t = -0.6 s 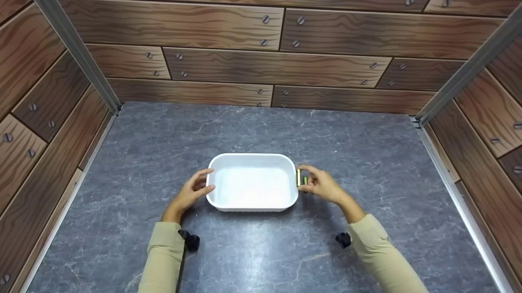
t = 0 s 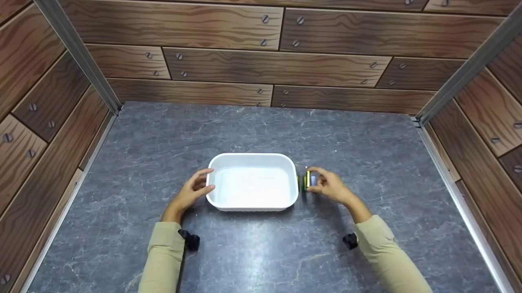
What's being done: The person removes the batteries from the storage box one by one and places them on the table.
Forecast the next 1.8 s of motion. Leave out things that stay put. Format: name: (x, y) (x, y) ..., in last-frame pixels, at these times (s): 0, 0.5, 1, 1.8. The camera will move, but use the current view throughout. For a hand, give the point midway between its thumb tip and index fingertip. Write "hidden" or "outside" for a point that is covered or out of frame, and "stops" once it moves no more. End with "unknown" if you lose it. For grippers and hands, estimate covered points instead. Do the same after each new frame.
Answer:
yellow and black battery: (308, 179) (315, 181) (324, 182) (331, 184)
right hand: (314, 183) (321, 185) (329, 185) (337, 187)

